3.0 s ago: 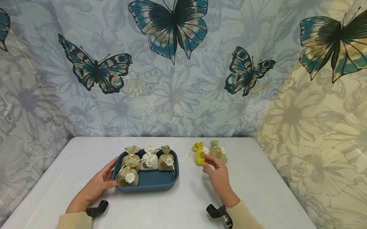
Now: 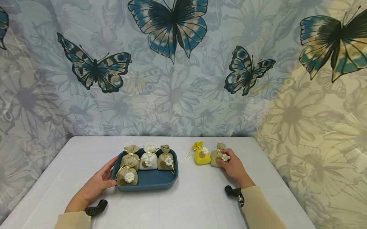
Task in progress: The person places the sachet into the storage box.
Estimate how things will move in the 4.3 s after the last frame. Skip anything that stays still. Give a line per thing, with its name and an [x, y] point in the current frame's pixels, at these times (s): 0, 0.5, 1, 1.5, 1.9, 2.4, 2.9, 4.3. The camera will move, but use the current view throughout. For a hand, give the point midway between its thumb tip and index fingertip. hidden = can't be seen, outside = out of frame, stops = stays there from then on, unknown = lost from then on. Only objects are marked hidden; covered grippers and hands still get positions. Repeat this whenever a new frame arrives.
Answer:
beige burlap sachet with daisy: [219, 157] [219, 160] [220, 166] [220, 172] [219, 168] [210, 160] [190, 158] [149, 167]
right hand: [224, 156] [225, 160] [225, 166] [226, 173] [226, 170] [218, 162] [198, 160] [156, 169]

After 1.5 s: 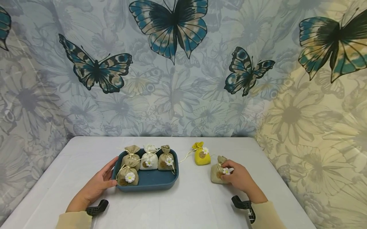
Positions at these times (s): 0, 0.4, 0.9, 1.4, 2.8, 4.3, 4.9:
beige burlap sachet with daisy: [220, 172] [219, 168] [210, 160] [191, 158] [150, 167] [147, 174] [148, 173]
right hand: [226, 173] [226, 170] [218, 162] [198, 160] [157, 169] [155, 170] [197, 160]

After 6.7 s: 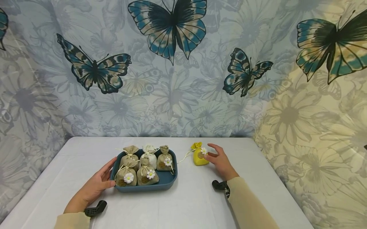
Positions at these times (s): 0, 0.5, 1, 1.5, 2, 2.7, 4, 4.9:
yellow sachet with daisy: [200, 155] [200, 155] [200, 155] [201, 156] [202, 156] [203, 157] [168, 156] [165, 166]
right hand: [211, 150] [207, 150] [206, 155] [206, 156] [209, 156] [208, 155] [176, 155] [172, 165]

